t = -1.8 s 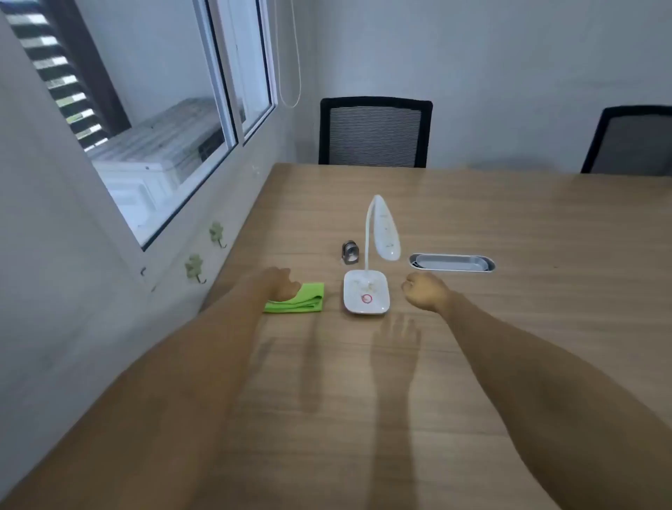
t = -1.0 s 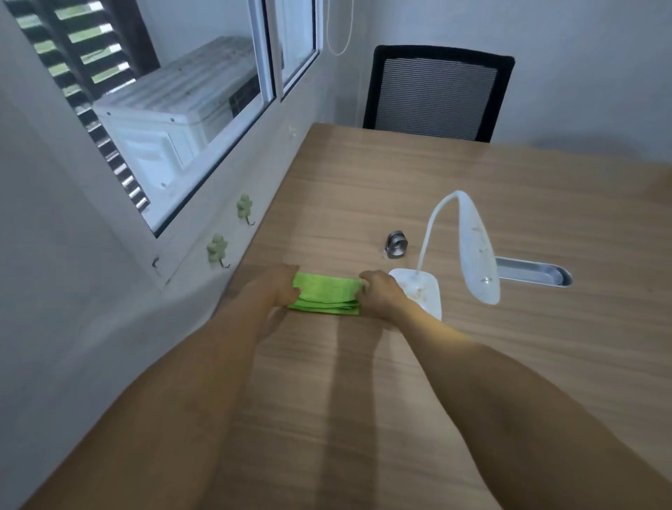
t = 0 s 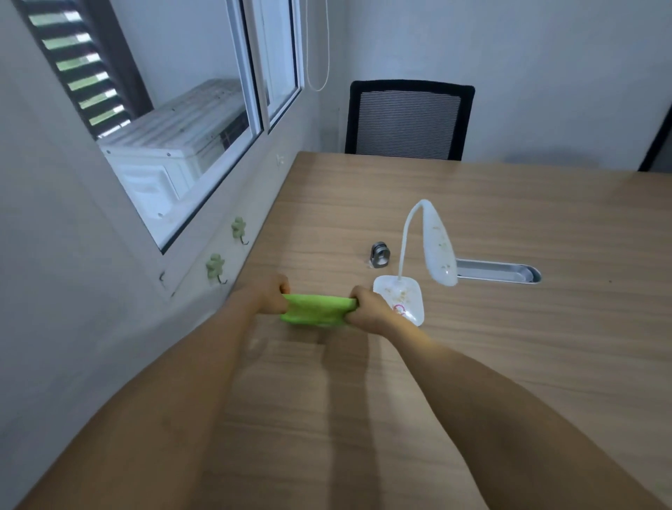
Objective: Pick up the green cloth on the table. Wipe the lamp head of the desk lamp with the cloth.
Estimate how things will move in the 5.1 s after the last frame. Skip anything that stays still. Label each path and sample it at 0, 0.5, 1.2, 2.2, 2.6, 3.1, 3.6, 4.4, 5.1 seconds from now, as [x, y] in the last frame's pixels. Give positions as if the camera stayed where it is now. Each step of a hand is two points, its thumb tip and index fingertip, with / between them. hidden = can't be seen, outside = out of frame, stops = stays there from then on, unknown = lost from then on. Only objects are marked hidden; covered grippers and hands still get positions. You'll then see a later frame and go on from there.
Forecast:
green folded cloth: [318, 309] [348, 323] [385, 328] [455, 211] [456, 283] [452, 232] [443, 295] [457, 256] [482, 291]
left hand: [280, 308]/[287, 300] [314, 331]/[311, 327] [358, 344]/[356, 341] [427, 209]/[425, 203] [431, 208]/[426, 202] [430, 208]/[427, 201] [431, 206]/[426, 200] [433, 206]/[428, 200] [423, 195]/[413, 198]
right hand: [352, 314]/[351, 306] [382, 310]/[381, 297] [386, 334]/[393, 325] [498, 232]/[463, 201] [521, 301]/[470, 281] [506, 256]/[461, 229] [505, 309]/[464, 287] [512, 280]/[471, 251] [528, 326]/[504, 288]

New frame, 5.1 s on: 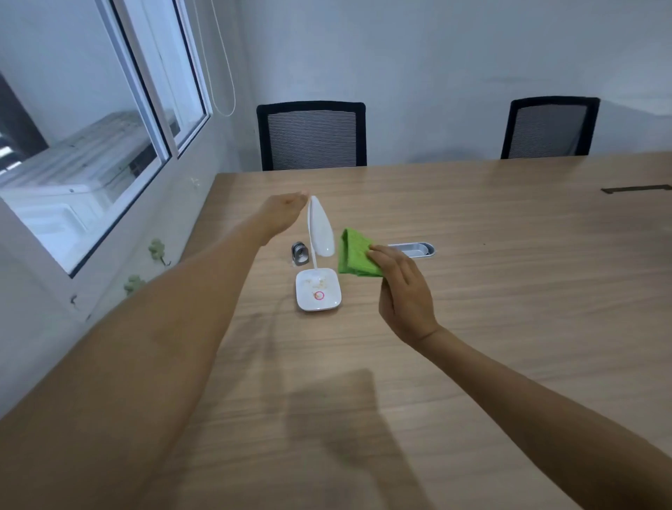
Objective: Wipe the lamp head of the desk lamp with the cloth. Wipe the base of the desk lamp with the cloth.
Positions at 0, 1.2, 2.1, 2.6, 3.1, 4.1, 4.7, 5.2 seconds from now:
green folded cloth: [358, 256] [327, 286] [313, 296] [304, 308] [301, 300] [292, 277] [302, 308] [324, 323]
left hand: [308, 190]/[306, 196] [262, 347]/[258, 328] stops
right hand: [392, 274]/[371, 249] [345, 298]/[331, 287] [334, 302]/[319, 293] [329, 316]/[317, 307] [317, 307]/[310, 298] [307, 302]/[305, 302] [324, 315]/[319, 315] [345, 324]/[331, 320]

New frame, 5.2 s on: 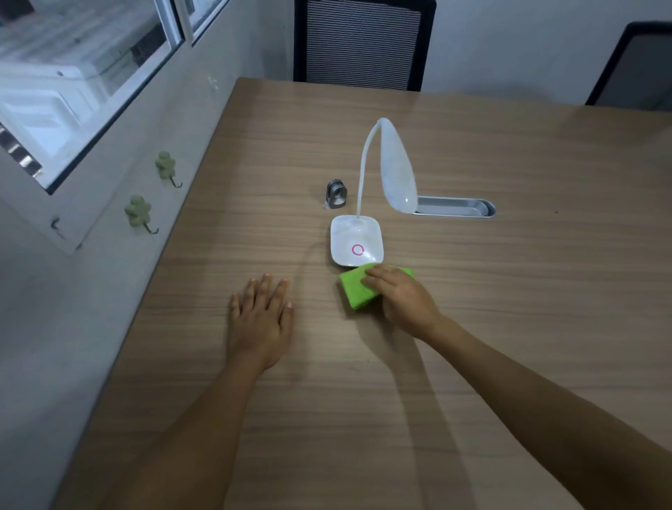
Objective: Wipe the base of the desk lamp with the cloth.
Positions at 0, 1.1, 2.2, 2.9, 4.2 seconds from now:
green folded cloth: [362, 286] [388, 236] [389, 231] [355, 239] [330, 249]
right hand: [388, 293]/[370, 283] [396, 249]/[389, 229] [403, 249]/[394, 222] [368, 263]/[357, 246] [337, 272]/[342, 241]

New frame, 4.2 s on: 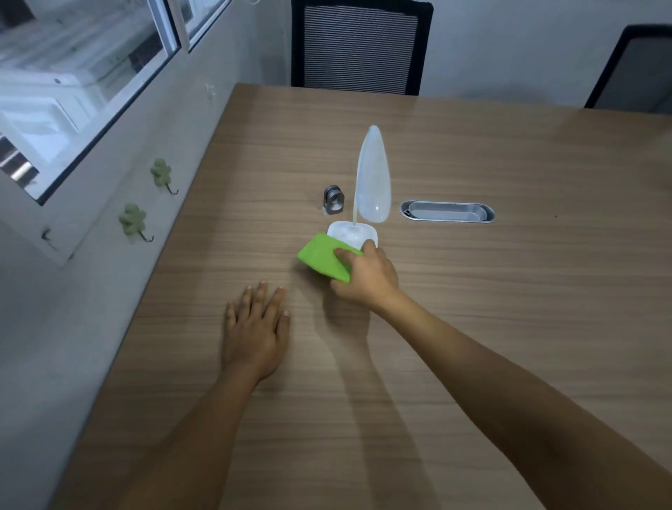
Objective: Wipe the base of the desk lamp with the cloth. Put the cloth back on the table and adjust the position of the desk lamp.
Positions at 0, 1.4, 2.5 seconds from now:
green folded cloth: [327, 257] [270, 238] [287, 239]
right hand: [334, 280]/[339, 248] [287, 255]/[277, 228] [347, 265]/[353, 243]

